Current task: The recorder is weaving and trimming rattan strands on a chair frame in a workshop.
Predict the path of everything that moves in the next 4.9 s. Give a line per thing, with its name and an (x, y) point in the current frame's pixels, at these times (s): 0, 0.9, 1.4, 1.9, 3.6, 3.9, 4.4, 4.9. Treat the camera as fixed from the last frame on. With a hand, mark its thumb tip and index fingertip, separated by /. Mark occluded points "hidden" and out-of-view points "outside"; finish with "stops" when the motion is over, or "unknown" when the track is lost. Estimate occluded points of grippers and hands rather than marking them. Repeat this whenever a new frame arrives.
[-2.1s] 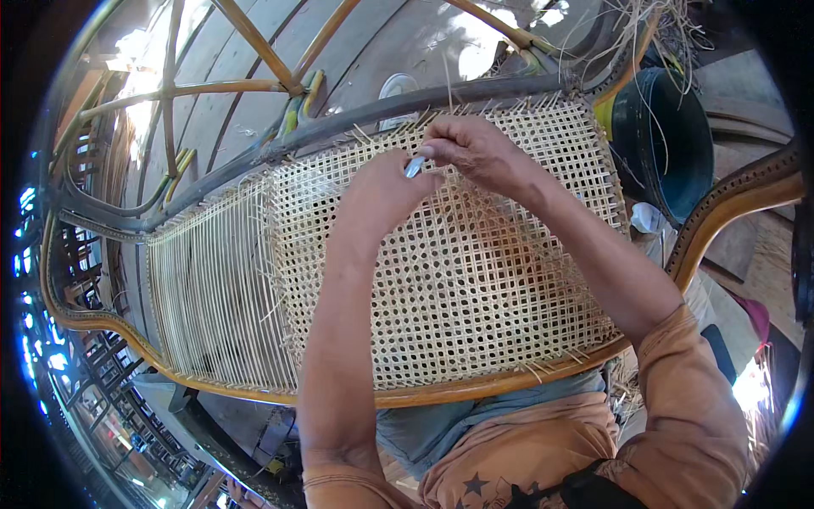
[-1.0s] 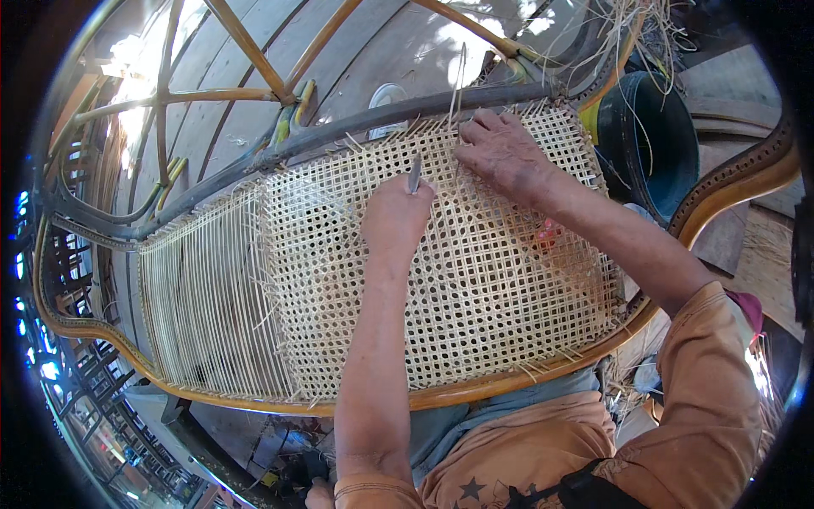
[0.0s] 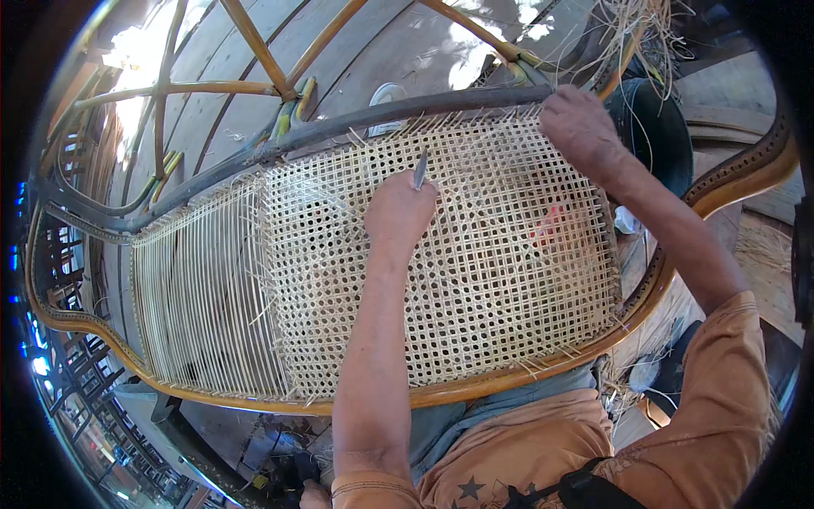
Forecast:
metal weaving tool with dark handle: (420, 177) (392, 189) (315, 369) (292, 404) hidden (523, 415) (561, 408) (552, 422)
thin rattan strand: (521, 118) (411, 216) (303, 324) (275, 413) hidden (515, 454) (538, 449) (527, 458)
small metal clippers: hidden hidden hidden hidden (600, 394) (603, 407) (608, 435) (594, 410)
left hand: (427, 188)/(424, 201) (418, 193)/(409, 206) (324, 321)/(326, 302) (296, 389)/(302, 386) outside (546, 421)/(546, 406) (580, 422)/(578, 389) (567, 435)/(561, 420)
right hand: (556, 129)/(551, 127) (563, 153)/(571, 164) (340, 312)/(341, 297) (380, 285)/(388, 281) (599, 409)/(601, 404) (595, 415)/(599, 410) (597, 448)/(599, 428) (586, 431)/(593, 408)

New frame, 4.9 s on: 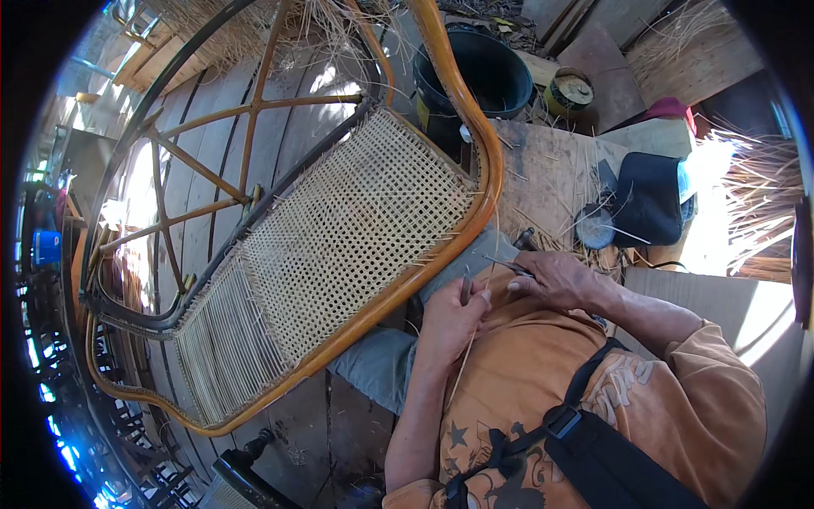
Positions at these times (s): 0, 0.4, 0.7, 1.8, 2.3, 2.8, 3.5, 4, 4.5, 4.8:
metal weaving tool with dark handle: (466, 291) (465, 290) (409, 305) (284, 335) (278, 349) (271, 347) (316, 177) (288, 191) (284, 190) (292, 166)
thin rattan strand: (471, 338) (462, 352) (461, 364) (350, 154) (350, 155) (341, 155) (327, 156) stops
small metal clippers: (514, 267) (508, 276) (567, 265) hidden hidden hidden hidden hidden hidden hidden
left hand: (488, 295)/(483, 290) (482, 289)/(478, 295) (495, 283)/(492, 281) (290, 329)/(292, 343) (282, 344)/(284, 355) (278, 342)/(282, 356) (314, 182)/(313, 189) (316, 168)/(315, 170) (317, 167)/(316, 170) (318, 161)/(319, 161)
right hand: (512, 285)/(523, 271) (511, 293)/(520, 273) (565, 272)/(567, 242) (340, 142)/(345, 144) (343, 148)/(346, 148) (336, 136)/(336, 133) (336, 142)/(339, 145) (339, 151)/(343, 152) stops

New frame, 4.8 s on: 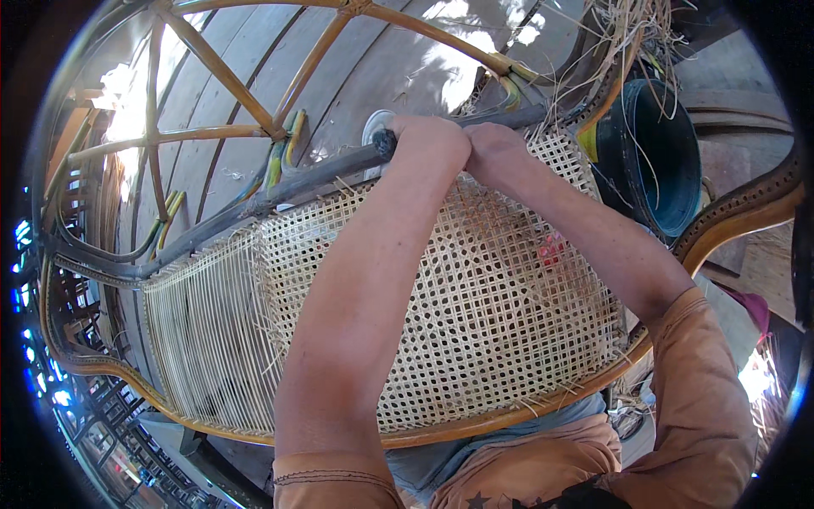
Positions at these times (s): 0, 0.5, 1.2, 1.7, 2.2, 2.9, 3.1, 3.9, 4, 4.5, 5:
metal weaving tool with dark handle: (385, 141) (360, 167) (332, 213) (369, 172) (335, 195) (301, 258) (336, 226) (366, 181) (407, 180) (418, 159) (420, 157)
thin rattan strand: (452, 158) (454, 161) (506, 113) (501, 118) (496, 117) (407, 183) (513, 124) (474, 140) (469, 141) (449, 150) (452, 156)
left hand: (436, 161)/(433, 154) (425, 167)/(422, 161) (410, 180)/(397, 184) (426, 178)/(424, 171) (410, 177)/(403, 172) (387, 201)/(371, 212) (412, 189)/(397, 191) (407, 177)/(399, 195) (430, 170)/(418, 172) (431, 178)/(412, 179) (434, 179)/(420, 192)
right hand: (467, 149)/(468, 149) (468, 155)/(465, 154) (454, 161)/(464, 156) (464, 163)/(466, 157) (466, 170)/(457, 163) (415, 182)/(422, 179) (444, 164)/(450, 163) (475, 152)/(469, 150) (480, 148)/(475, 144) (468, 148)/(471, 140) (470, 145)/(470, 137)

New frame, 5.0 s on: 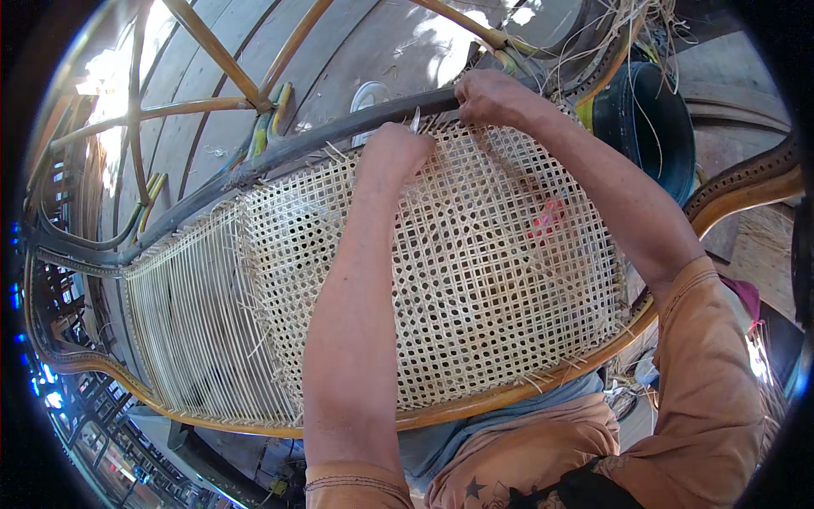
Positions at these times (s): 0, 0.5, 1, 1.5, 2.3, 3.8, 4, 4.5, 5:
metal weaving tool with dark handle: (415, 123) (399, 131) (413, 124) (400, 151) (377, 168) (348, 159) (341, 176) (261, 216) (348, 162)
thin rattan strand: (448, 123) hidden hidden hidden hidden (484, 83) (484, 83) (471, 100) (478, 91)
left hand: (430, 146)/(414, 161) (419, 149)/(410, 169) (414, 156)/(404, 166) (417, 157)/(410, 165) (385, 185)/(372, 202) (419, 149)/(407, 147) (418, 156)/(406, 154) (372, 170)/(345, 178) (417, 157)/(408, 157)
right hand: (467, 113)/(467, 105) (465, 122)/(465, 108) (460, 118)/(467, 109) (466, 107)/(471, 105) (409, 131)/(408, 119) (454, 136)/(457, 133) (453, 141)/(456, 140) (408, 159)/(423, 159) (445, 152)/(457, 152)

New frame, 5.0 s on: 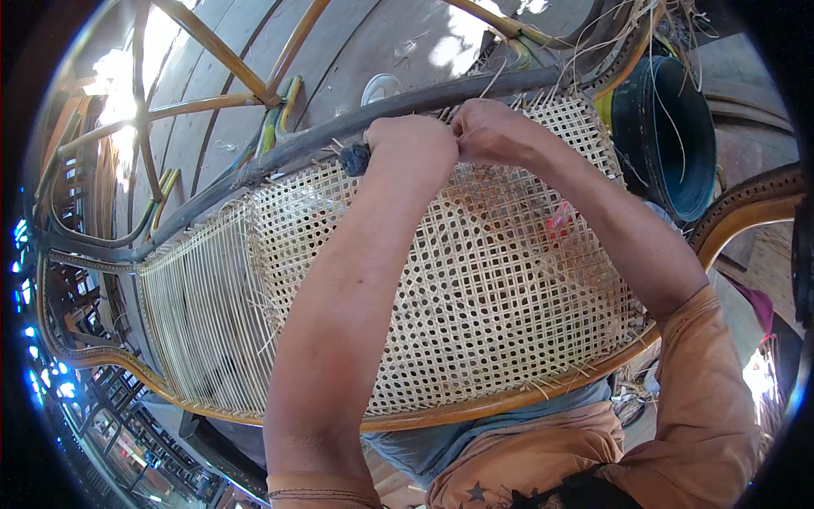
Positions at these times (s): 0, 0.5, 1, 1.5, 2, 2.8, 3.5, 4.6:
metal weaving tool with dark handle: (356, 159) (336, 179) (334, 229) (420, 162) (422, 173) (388, 238) (307, 393) (358, 219)
thin rattan strand: (490, 85) (490, 82) (489, 84) (491, 81) (506, 78) (487, 86) hidden (396, 172)
left hand: (426, 154)/(418, 154) (409, 158)/(403, 150) (356, 197)/(350, 201) (425, 181)/(402, 185) (420, 187)/(403, 189) (385, 250)/(373, 248) (312, 392)/(306, 391) (405, 163)/(402, 171)
right hand: (456, 149)/(469, 148) (453, 143)/(445, 137) (451, 132)/(447, 127) (462, 142)/(461, 135) (460, 140)/(464, 135) (403, 223)/(392, 221) (324, 370)/(323, 368) (422, 163)/(432, 156)

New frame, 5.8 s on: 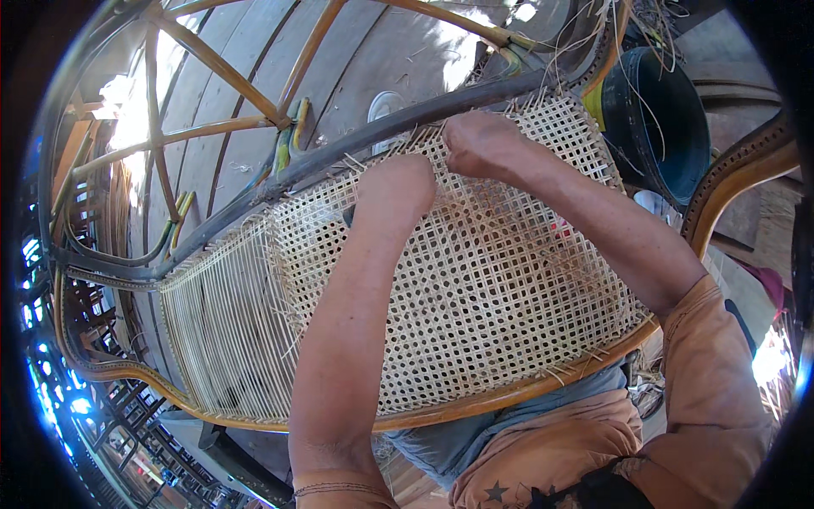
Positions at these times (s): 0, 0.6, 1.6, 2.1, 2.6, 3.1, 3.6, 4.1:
metal weaving tool with dark handle: (351, 215) (274, 250) (347, 229) (319, 244) (319, 279) (285, 328) (332, 227) (343, 243)
left hand: (417, 186)/(413, 187) (373, 207)/(352, 212) (417, 199)/(408, 198) (395, 203)/(376, 207) (387, 222)/(371, 230) (357, 256)/(340, 269) (398, 205)/(390, 203) (415, 203)/(398, 204)
right hand: (462, 155)/(462, 152) (416, 151)/(429, 157) (450, 173)/(455, 172) (443, 169)/(433, 167) (465, 162)/(469, 151) (420, 160)/(408, 139) (440, 181)/(444, 177) (448, 183)/(447, 181)

